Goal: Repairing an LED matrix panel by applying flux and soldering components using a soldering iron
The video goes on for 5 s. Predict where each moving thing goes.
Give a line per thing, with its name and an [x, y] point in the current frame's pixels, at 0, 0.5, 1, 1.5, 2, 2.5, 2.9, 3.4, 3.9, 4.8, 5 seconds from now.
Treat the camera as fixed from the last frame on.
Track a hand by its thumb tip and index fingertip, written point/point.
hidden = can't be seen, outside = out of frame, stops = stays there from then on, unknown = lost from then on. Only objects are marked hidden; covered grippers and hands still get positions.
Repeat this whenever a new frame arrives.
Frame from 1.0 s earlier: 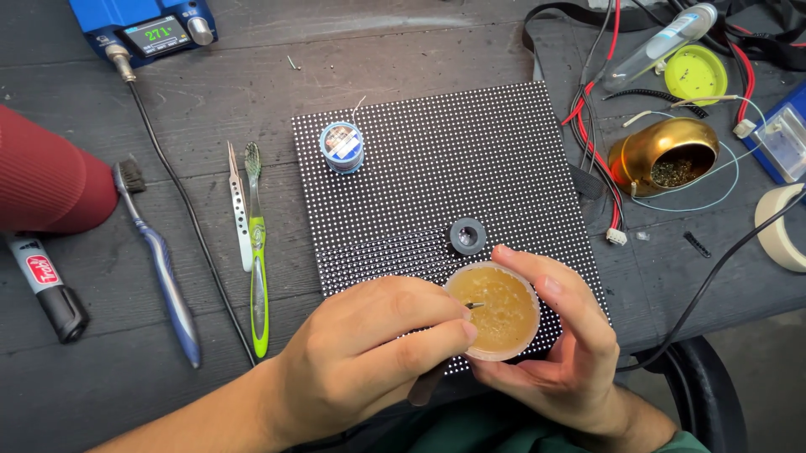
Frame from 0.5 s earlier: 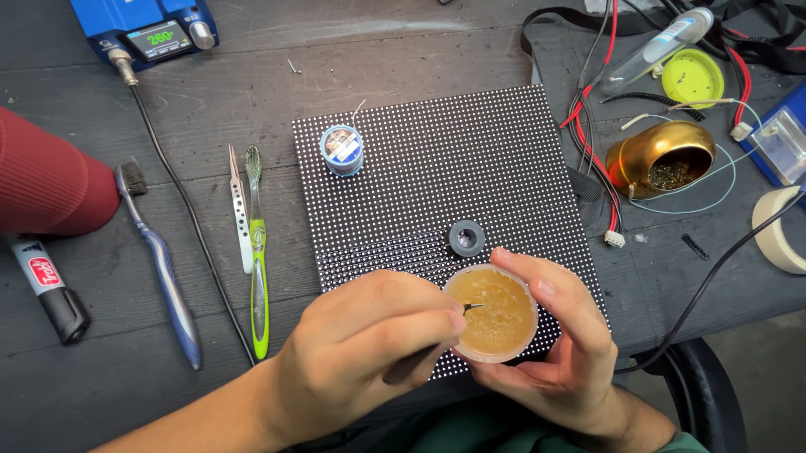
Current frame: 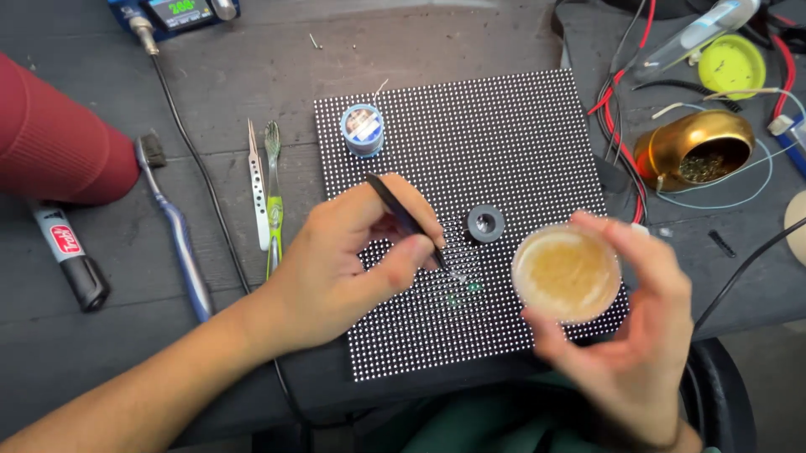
round plastic jar of amber flux: [565, 273] [572, 217] [569, 217] [569, 217] [569, 217] [569, 217] [569, 217] [569, 217] [569, 217] [575, 226] [562, 244]
black tweezers: [408, 223] [421, 242] [424, 247] [425, 250] [427, 249] [400, 224] [415, 228] [434, 241] [430, 236] [453, 271] [457, 274]
left hand: [424, 238]/[435, 236] [431, 268]/[437, 268] [431, 273]/[434, 274] [428, 274]/[430, 274] [430, 274]/[423, 274] [407, 255]/[412, 250] [429, 260]/[427, 255] [444, 264]/[436, 264] [444, 258]/[444, 258] [480, 283]/[497, 263] [484, 286]/[502, 266]
right hand: [528, 307]/[617, 229] [545, 250]/[611, 178] [479, 452]/[481, 404] outside/[486, 399] outside/[477, 393] outside/[482, 392] [529, 438]/[522, 362] [549, 421]/[536, 363] [553, 419]/[540, 362] [558, 267]/[674, 190] [550, 294]/[657, 209]

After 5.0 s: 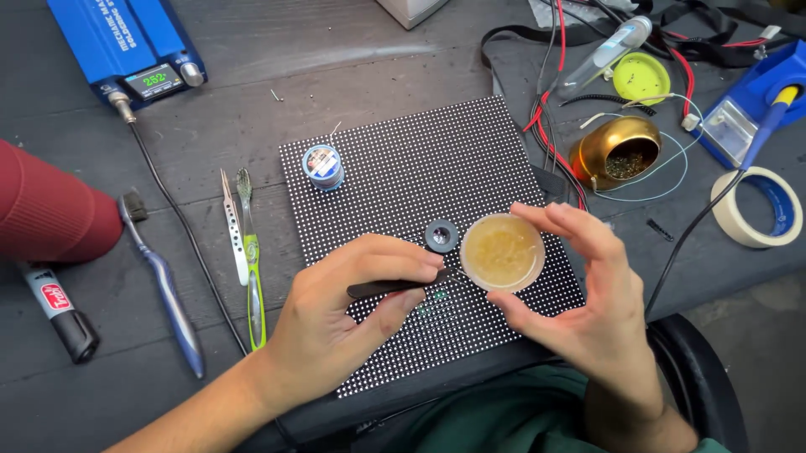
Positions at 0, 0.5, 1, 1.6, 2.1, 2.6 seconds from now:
black tweezers: [393, 286] [386, 275] [406, 289] [428, 282] [749, 309] hidden
left hand: [417, 293]/[429, 274] [409, 280]/[421, 266] [424, 296]/[435, 278] [434, 287]/[452, 273] [784, 298]/[789, 279] [804, 200]/[792, 188]
right hand: [488, 296]/[552, 213] [496, 289]/[555, 211] [484, 293]/[539, 229] [523, 285]/[568, 210] outside outside

